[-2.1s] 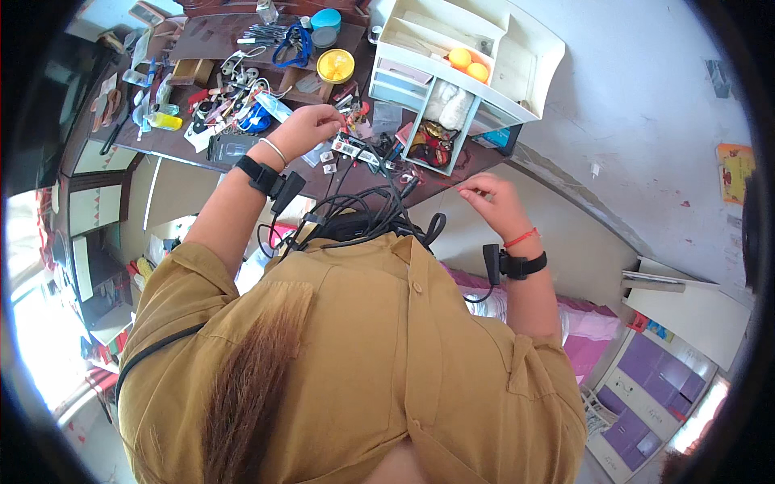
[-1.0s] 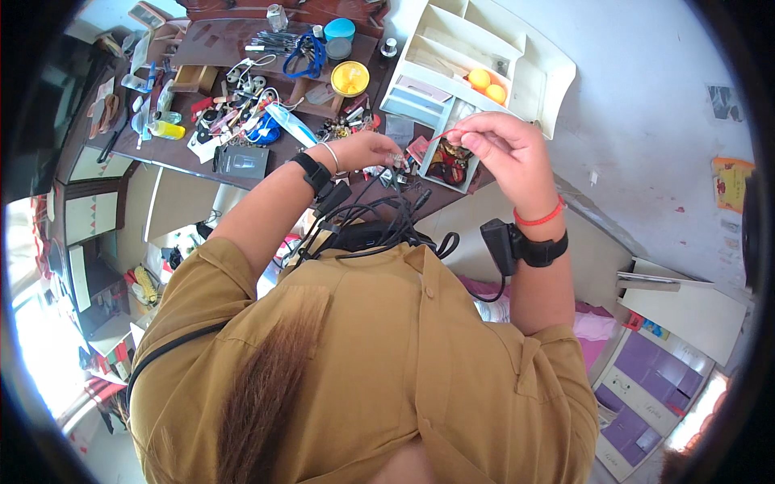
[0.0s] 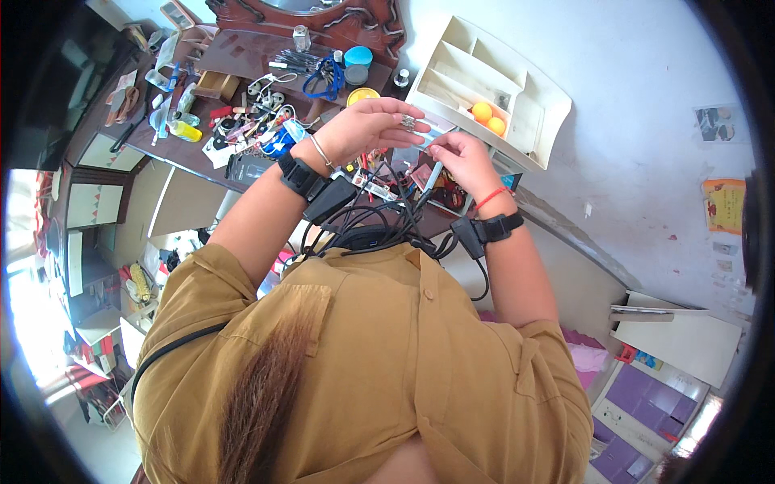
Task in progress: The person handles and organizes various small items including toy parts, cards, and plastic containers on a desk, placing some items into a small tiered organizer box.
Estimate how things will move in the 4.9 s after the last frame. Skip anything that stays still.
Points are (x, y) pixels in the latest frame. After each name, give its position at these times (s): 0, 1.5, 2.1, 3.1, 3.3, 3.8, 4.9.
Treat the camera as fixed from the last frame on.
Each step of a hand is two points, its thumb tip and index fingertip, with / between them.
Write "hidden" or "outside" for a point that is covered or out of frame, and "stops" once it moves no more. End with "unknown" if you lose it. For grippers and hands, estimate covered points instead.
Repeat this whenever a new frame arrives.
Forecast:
red cord necklace with pendant: (414, 126) (454, 141) (421, 178) (445, 187) (448, 181) (452, 156) (539, 155)
left hand: (399, 116)/(420, 116) (445, 149)/(444, 148) (356, 147)/(352, 146) (391, 146)/(389, 147) (403, 134)/(399, 134) (466, 79)/(456, 70) (659, 130)/(640, 91)
right hand: (434, 150)/(432, 148) (466, 143)/(467, 142) (476, 166)/(475, 162) (516, 202)/(515, 198) (520, 195)/(517, 191) (540, 199)/(537, 196) (488, 186)/(470, 191)

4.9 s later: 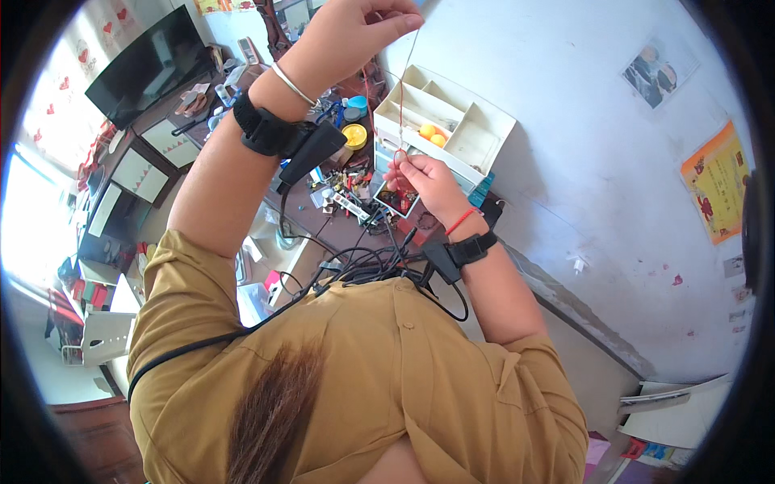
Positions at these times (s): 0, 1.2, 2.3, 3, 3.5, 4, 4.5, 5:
red cord necklace with pendant: (401, 103) (338, 124) (461, 194) (452, 198) (452, 201) (449, 193) (456, 186) (460, 183)
left hand: (416, 25)/(414, 20) (364, 58)/(366, 59) (451, 187)/(455, 198) (446, 186)/(453, 194) (447, 194)/(455, 203) (448, 178)/(451, 183) (452, 175)/(453, 182) (454, 167)/(454, 174)
right hand: (402, 162)/(391, 169) (349, 153)/(344, 145) (475, 195)/(480, 187) (464, 207)/(465, 192) (436, 207)/(437, 183) (451, 201)/(442, 200) (457, 192)/(444, 206) (456, 198)/(448, 212)

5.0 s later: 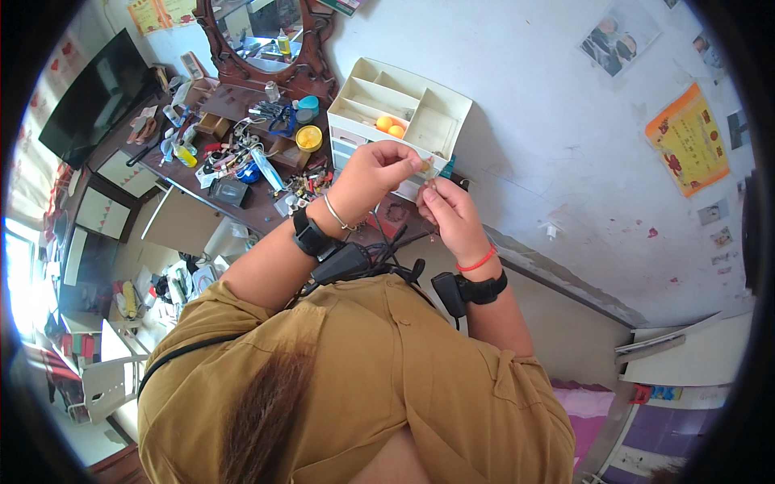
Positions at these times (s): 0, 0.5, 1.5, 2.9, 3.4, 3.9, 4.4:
red cord necklace with pendant: (427, 175) (413, 171) (394, 192) hidden (390, 175) (375, 179) (377, 195)
left hand: (419, 160)/(420, 167) (397, 146)/(414, 151) (385, 182)/(402, 182) (410, 175)/(425, 188) (383, 166)/(397, 170) (369, 175)/(377, 175) (371, 199)/(372, 195)
right hand: (426, 191)/(419, 206) (416, 200)/(417, 207) (408, 158)/(408, 157) (413, 198)/(415, 200) (392, 183)/(389, 168) (384, 172)/(387, 168) (395, 187)/(395, 186)

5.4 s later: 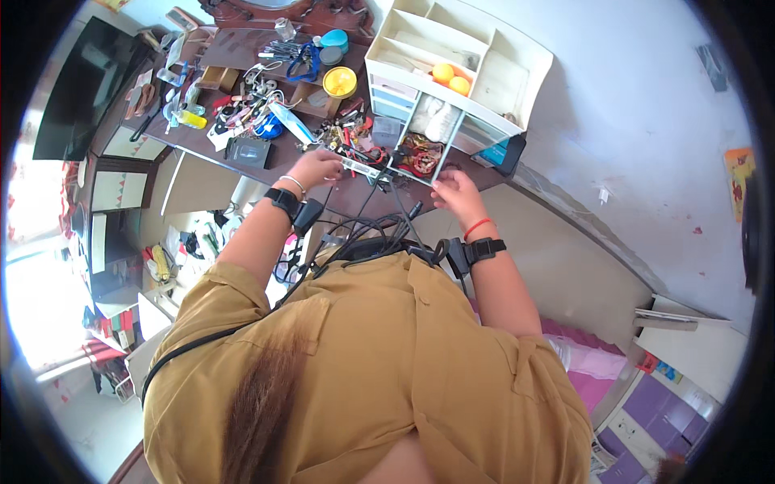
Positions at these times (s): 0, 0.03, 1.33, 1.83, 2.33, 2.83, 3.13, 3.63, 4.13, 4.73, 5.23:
light blue drawer filled with trinkets: (427, 140) (427, 140) (439, 111) (439, 112) (440, 115) (439, 107) stops
pale green plastic drawer: (483, 131) (483, 131) (483, 131) (483, 131) (483, 131) (484, 130) (474, 147) (471, 159) stops
left hand: (340, 164)/(342, 162) (347, 167)/(350, 163) (418, 128)/(424, 108) (413, 127)/(422, 105) (416, 134)/(428, 109) (404, 139)/(413, 115) (395, 144)/(400, 130) (351, 158)/(351, 153) (326, 171)/(321, 164) (316, 152)/(311, 153) (287, 140)/(288, 145)
right hand: (433, 183)/(436, 178) (432, 184)/(436, 178) (453, 127)/(446, 142) (450, 129)/(444, 144) (437, 139)/(449, 120) (491, 135)/(483, 140) (470, 167)/(459, 174) (457, 190)/(447, 192) (453, 214)/(454, 207) (507, 228)/(510, 212) (507, 207)/(519, 189)

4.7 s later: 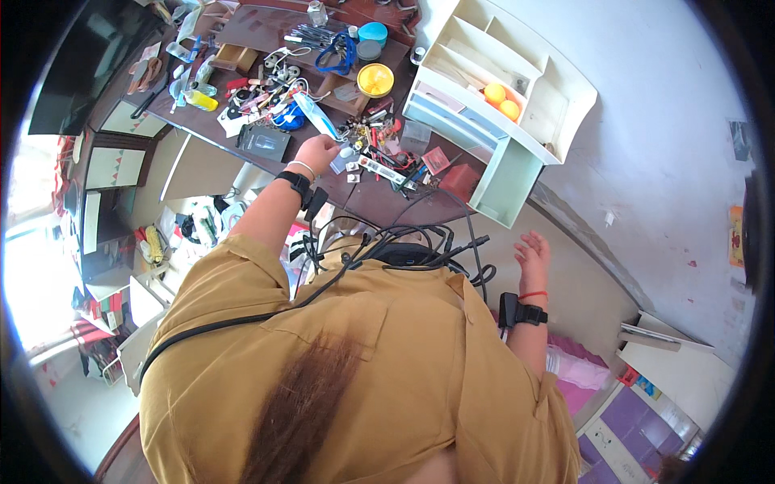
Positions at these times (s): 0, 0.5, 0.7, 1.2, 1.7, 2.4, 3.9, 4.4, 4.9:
pale green plastic drawer: (506, 181) (506, 181) (506, 181) (506, 181) (506, 186) (505, 183) (506, 187) (499, 185) (459, 179)
small dark metal trinket: hidden hidden hidden hidden hidden hidden (334, 138) (324, 127) (366, 104)
left hand: (339, 150)/(333, 150) (306, 133)/(306, 138) (282, 141)/(282, 145) (274, 146)/(265, 161) (288, 125)/(279, 119) (311, 110)/(307, 109) (326, 157)/(330, 153) (317, 120)/(317, 119) (358, 90)/(362, 87)
right hand: (523, 248)/(527, 232) (528, 230)/(540, 213) (528, 228)/(535, 214) (530, 219)/(534, 210) (530, 212)/(527, 207) (522, 203)/(509, 200) (519, 212)/(509, 210) (512, 209)/(501, 208) (481, 192)/(476, 195)

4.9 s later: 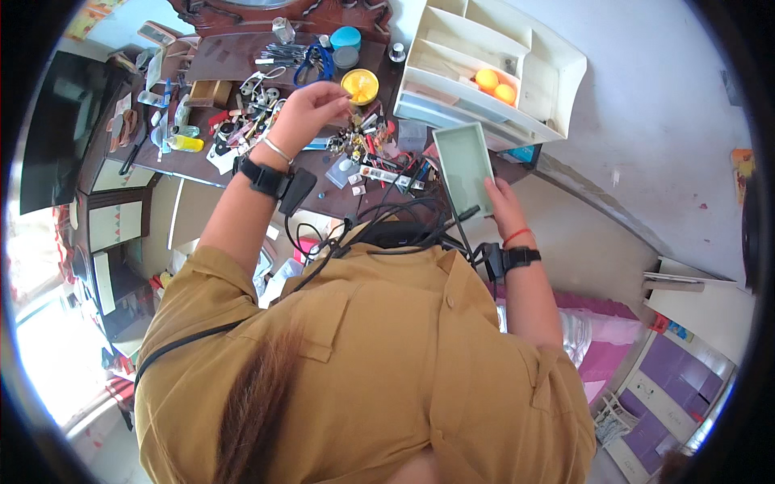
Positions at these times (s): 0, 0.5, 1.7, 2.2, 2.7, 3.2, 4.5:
pale green plastic drawer: (465, 171) (449, 151) (477, 169) (504, 167) (504, 169) (505, 159) (515, 159)
small dark metal trinket: (355, 114) (441, 110) (471, 123) (499, 136) (508, 137) (500, 137) (499, 177)
left hand: (345, 102)/(347, 97) (443, 105)/(445, 100) (473, 114)/(473, 108) (503, 127)/(500, 120) (510, 130)/(506, 123) (503, 131)/(500, 125) (492, 167)/(492, 166)
right hand: (488, 178)/(483, 181) (474, 159)/(470, 163) (499, 179)/(484, 184) (524, 177)/(506, 183) (518, 182)/(501, 183) (522, 166)/(505, 164) (519, 182)/(523, 175)

